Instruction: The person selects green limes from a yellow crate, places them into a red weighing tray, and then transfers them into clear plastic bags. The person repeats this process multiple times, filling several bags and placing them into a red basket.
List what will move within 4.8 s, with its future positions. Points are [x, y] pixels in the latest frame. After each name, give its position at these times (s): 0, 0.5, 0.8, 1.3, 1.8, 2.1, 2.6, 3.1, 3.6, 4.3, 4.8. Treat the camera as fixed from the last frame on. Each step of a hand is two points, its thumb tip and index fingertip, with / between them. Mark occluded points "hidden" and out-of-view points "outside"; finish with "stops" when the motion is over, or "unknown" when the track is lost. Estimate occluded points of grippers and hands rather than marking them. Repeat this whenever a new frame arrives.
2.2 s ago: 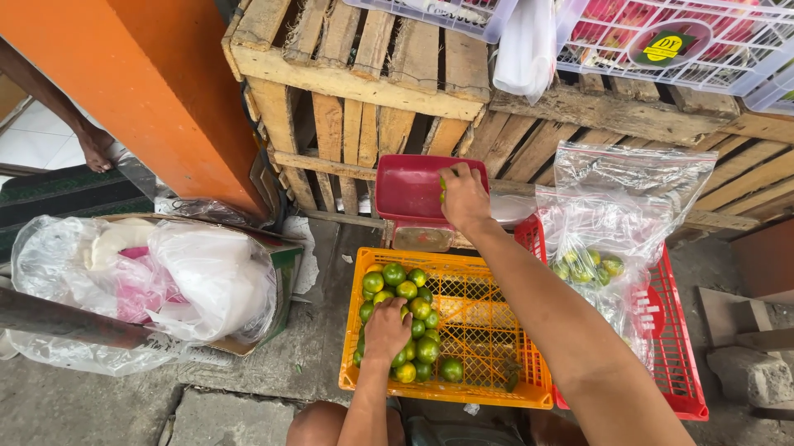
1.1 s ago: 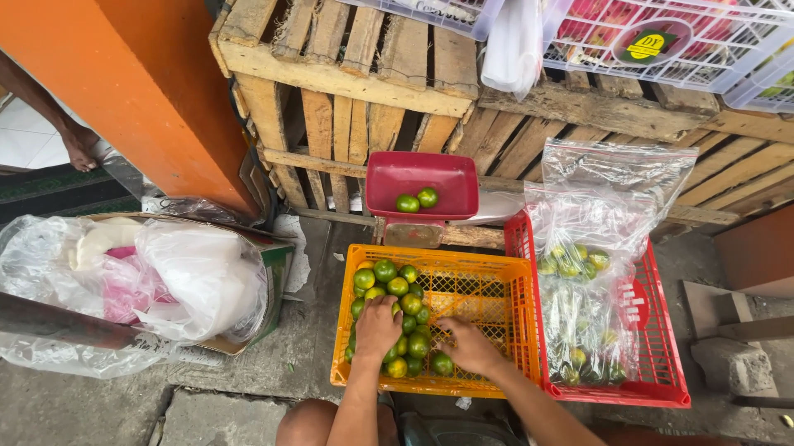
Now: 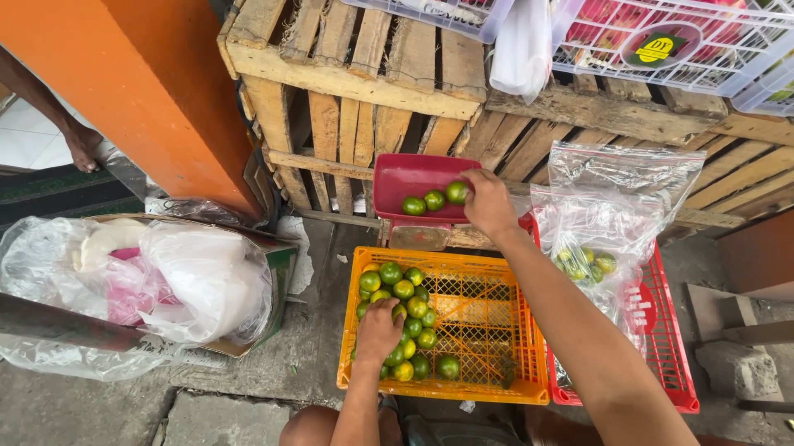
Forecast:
yellow-green lime: hidden hidden [412, 309] [430, 194] [414, 185] stops
green lime: hidden hidden hidden hidden hidden hidden [429, 322] [453, 207] stops
green lime: hidden hidden hidden hidden hidden hidden hidden hidden hidden [445, 191] [432, 174]
right hand: [469, 193]/[459, 177] [426, 331]/[416, 307] [411, 322]/[406, 298] [428, 209]/[424, 182] [440, 198]/[429, 189] [425, 310]/[414, 292] [424, 329]/[424, 320] [469, 212]/[459, 189] [424, 322]/[417, 304] [440, 207]/[438, 177] [454, 186]/[445, 164]

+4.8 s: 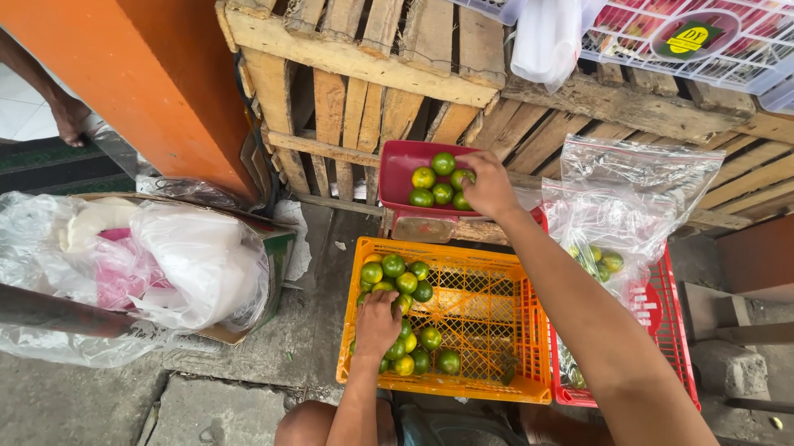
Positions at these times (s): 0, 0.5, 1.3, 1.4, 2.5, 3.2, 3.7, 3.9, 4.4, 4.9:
clear zip plastic bag: [518, 201] [518, 201] [518, 201] [518, 201] [518, 201] [518, 201] [499, 198] [514, 181] [605, 151] [570, 287]
left hand: [396, 306]/[396, 295] [397, 306]/[397, 294] [397, 305]/[396, 293] [397, 305]/[396, 293] [394, 297]/[399, 289] [394, 295]/[398, 282] [394, 295]/[400, 283] [396, 294]/[401, 283] [398, 296]/[404, 285] [458, 348]/[454, 324]
right hand: [464, 179]/[455, 156] [446, 196]/[441, 173] [446, 200]/[444, 175] [446, 201]/[445, 175] [491, 223]/[491, 222] [479, 223]/[473, 216] [510, 195]/[501, 196] [544, 169]/[539, 166] [705, 154]/[704, 158] [575, 346]/[565, 339]

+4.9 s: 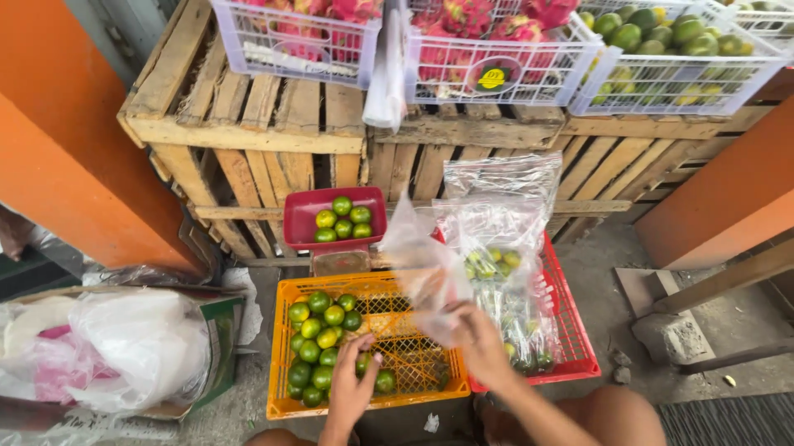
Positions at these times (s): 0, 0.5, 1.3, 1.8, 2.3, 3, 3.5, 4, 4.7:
clear zip plastic bag: [424, 270] [400, 319] [391, 334] [398, 337] [405, 334] [415, 335] [406, 335] [404, 342] [429, 355]
left hand: [377, 355]/[373, 334] [372, 382]/[379, 380] [417, 406]/[414, 399] [405, 406]/[391, 401] [341, 400]/[335, 383] [345, 388]/[336, 388] [333, 398]/[326, 388] [352, 394]/[347, 406] [362, 385]/[366, 384]
right hand: [456, 323]/[447, 319] [410, 395]/[411, 367] [429, 408]/[425, 397] [447, 387]/[434, 383] [488, 346]/[491, 335] [483, 352]/[480, 340] [482, 355]/[476, 344] [481, 352]/[480, 343] [482, 351]/[487, 359]

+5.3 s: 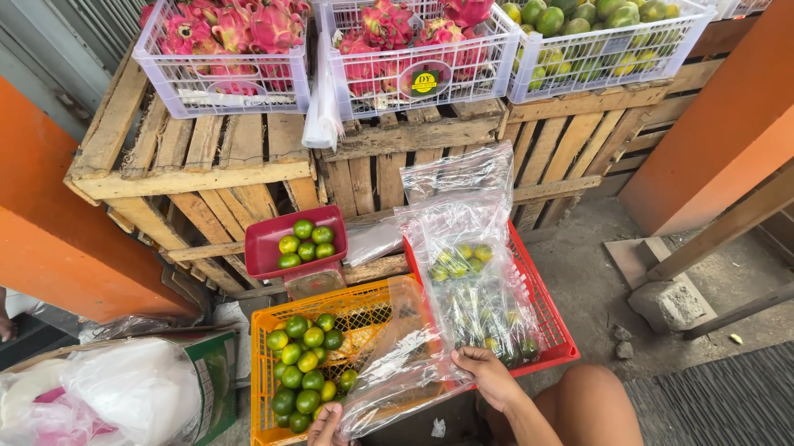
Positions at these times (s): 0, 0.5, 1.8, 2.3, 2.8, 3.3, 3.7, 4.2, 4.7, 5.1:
clear zip plastic bag: [402, 367] [399, 361] [393, 362] [391, 359] [390, 363] [393, 361] [392, 362] [407, 364] [410, 374] [410, 382]
left hand: [338, 404]/[341, 415] [355, 411]/[343, 397] [336, 412]/[333, 403] [329, 402]/[331, 407] [327, 409]/[325, 404] [324, 410]/[319, 398] [325, 407]/[323, 409] [348, 423]/[339, 423] [336, 410]/[329, 410] [358, 422]/[346, 425]
right hand: [451, 352]/[468, 369] [446, 371]/[441, 354] [453, 363]/[443, 354] [461, 363]/[450, 347] [454, 373]/[443, 355] [465, 369]/[451, 350] [464, 372]/[453, 344] [477, 358]/[477, 348] [470, 359]/[472, 361] [464, 387]/[464, 353]

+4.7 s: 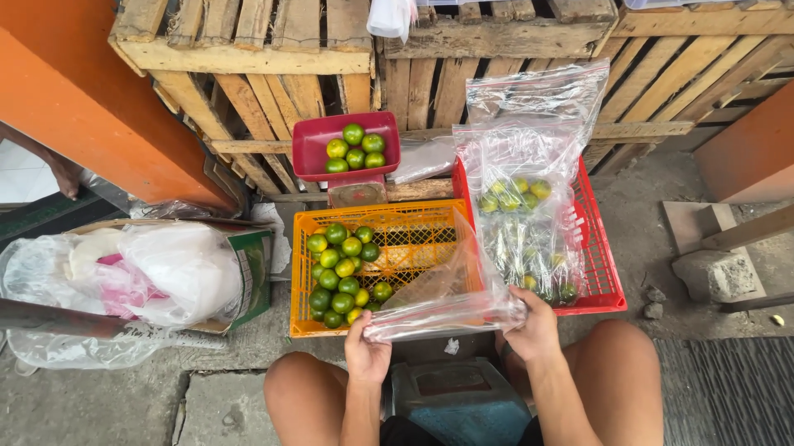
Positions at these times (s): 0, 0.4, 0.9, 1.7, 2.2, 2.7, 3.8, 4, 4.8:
clear zip plastic bag: [447, 295] [448, 302] [426, 281] [434, 284] [451, 290] [453, 314] [441, 291] [437, 298] [479, 323]
left hand: [370, 315]/[363, 314] [392, 329]/[381, 329] [363, 310]/[350, 302] [366, 331]/[364, 320] [380, 327]/[377, 320] [376, 322]/[374, 322] [362, 322]/[346, 316] [357, 329]/[351, 314] [424, 356]/[416, 348]
right hand: [510, 291]/[513, 293] [504, 315]/[509, 284] [503, 312]/[494, 280] [524, 300]/[519, 285] [529, 295]/[530, 278] [531, 292]/[538, 301] [535, 310]/[537, 291] [516, 315]/[519, 299] [551, 300]/[548, 306]

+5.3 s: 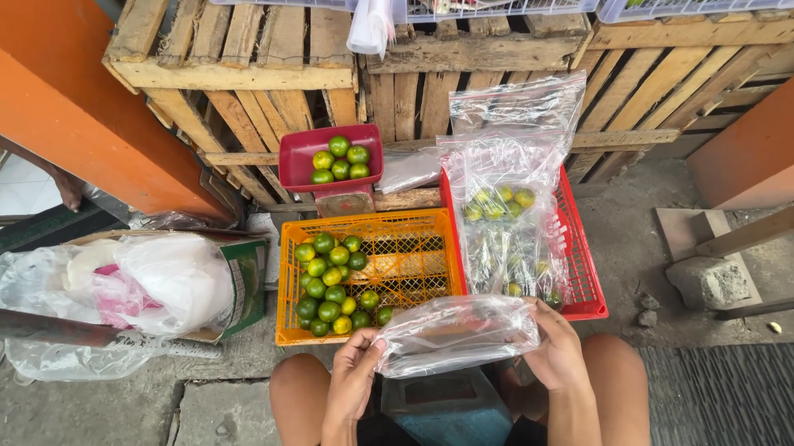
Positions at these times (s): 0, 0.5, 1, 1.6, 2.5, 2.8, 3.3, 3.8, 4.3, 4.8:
clear zip plastic bag: [457, 334] [449, 344] [424, 314] [418, 312] [427, 316] [440, 331] [432, 342] [435, 341] [419, 335] [416, 339]
left hand: [380, 341]/[387, 342] [396, 373]/[388, 360] [342, 333]/[333, 324] [358, 338]/[342, 324] [348, 342]/[342, 329] [374, 357]/[367, 340] [352, 342]/[347, 357] [382, 355]/[370, 357] [341, 341]/[339, 350] [348, 345]/[360, 351]
right hand: [530, 309]/[519, 304] [534, 319]/[524, 316] [519, 332]/[505, 292] [512, 336]/[492, 308] [502, 311]/[513, 300] [513, 321]/[515, 295] [516, 327]/[496, 321] [519, 323]/[505, 319] [502, 323]/[498, 324] [467, 338]/[468, 331]

